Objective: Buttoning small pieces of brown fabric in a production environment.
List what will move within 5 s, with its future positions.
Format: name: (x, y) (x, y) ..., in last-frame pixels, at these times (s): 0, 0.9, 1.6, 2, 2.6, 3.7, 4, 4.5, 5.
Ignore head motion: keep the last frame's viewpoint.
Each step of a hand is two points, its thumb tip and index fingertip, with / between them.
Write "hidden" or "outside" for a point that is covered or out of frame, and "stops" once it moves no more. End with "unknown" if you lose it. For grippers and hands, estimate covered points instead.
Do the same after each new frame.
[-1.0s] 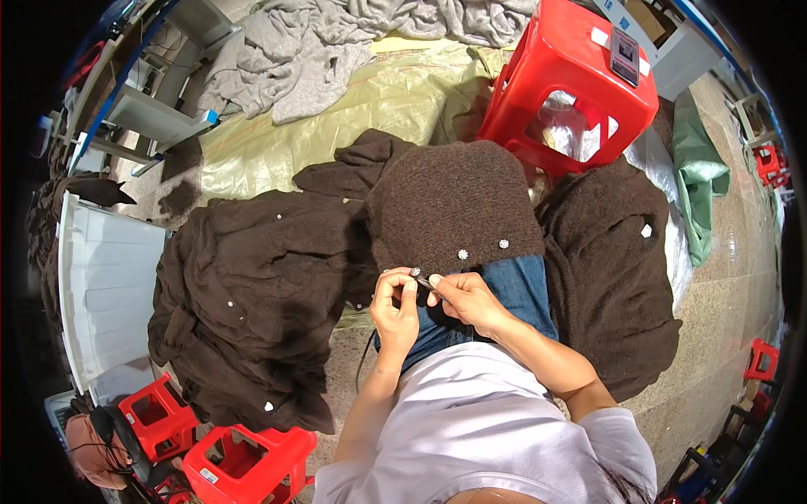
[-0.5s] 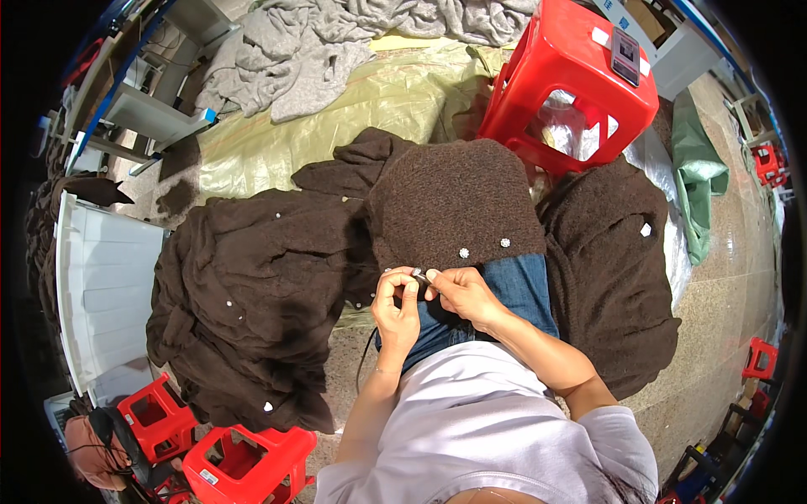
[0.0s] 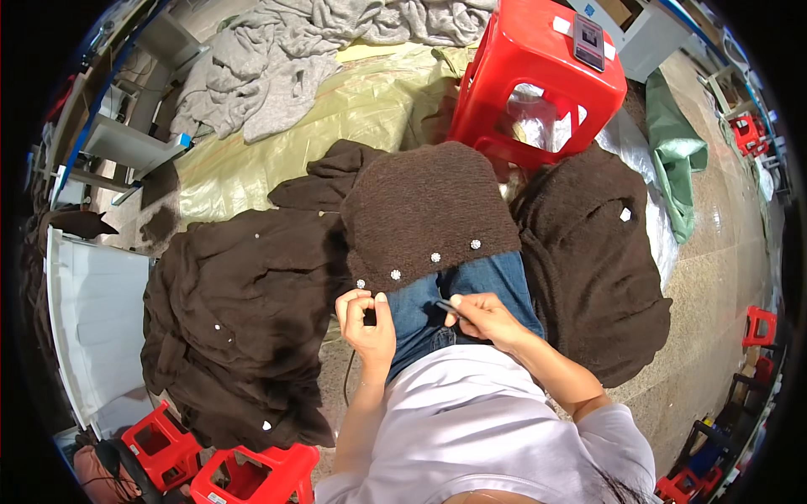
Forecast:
small black thread snips: (449, 309) (467, 295) (466, 294) (466, 292) (455, 284) (458, 272) (459, 267) (456, 272) (440, 284)
left hand: (380, 296)/(377, 305) (427, 274)/(425, 273) (434, 272)/(426, 271) (427, 282)/(428, 280) (422, 283)/(420, 284) (417, 280)/(416, 279) (428, 277)/(421, 262) (422, 271)/(421, 270) (422, 274)/(422, 273)
right hand: (454, 296)/(448, 323) (474, 279)/(460, 306) (472, 279)/(459, 306) (474, 277)/(458, 303) (463, 268)/(445, 293) (444, 269)/(445, 285) (442, 270)/(449, 283) (439, 276)/(434, 281) (453, 279)/(447, 297)

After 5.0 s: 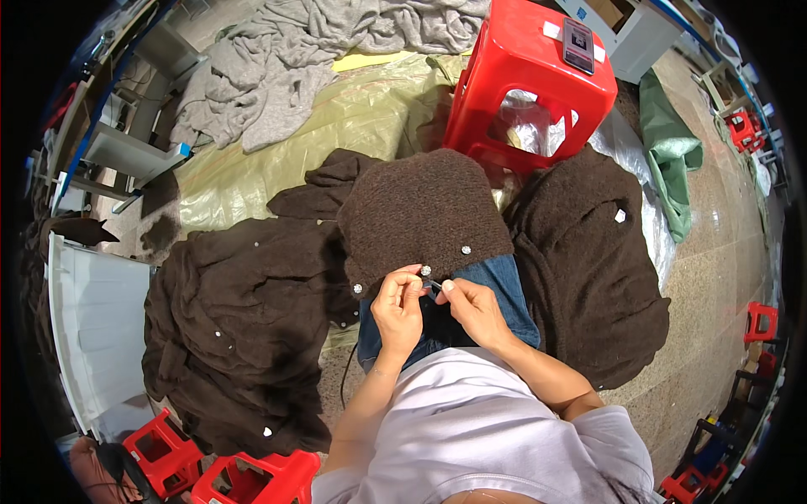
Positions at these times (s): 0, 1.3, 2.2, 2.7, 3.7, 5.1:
brown knit garment with buttons: (425, 215) (425, 217) (425, 216) (428, 216) (431, 216) (435, 148)
small black thread snips: (435, 289) hidden hidden (502, 268) (463, 265) hidden
left hand: (417, 279)/(418, 278) (417, 283)/(417, 283) (414, 284)/(415, 285) (386, 284)/(386, 290) (451, 264)/(454, 263) (340, 215)/(335, 204)
right hand: (447, 283)/(442, 301) (437, 278)/(441, 296) (438, 283)/(448, 284) (509, 254)/(487, 275) (472, 264)/(467, 291) (591, 112)/(591, 81)

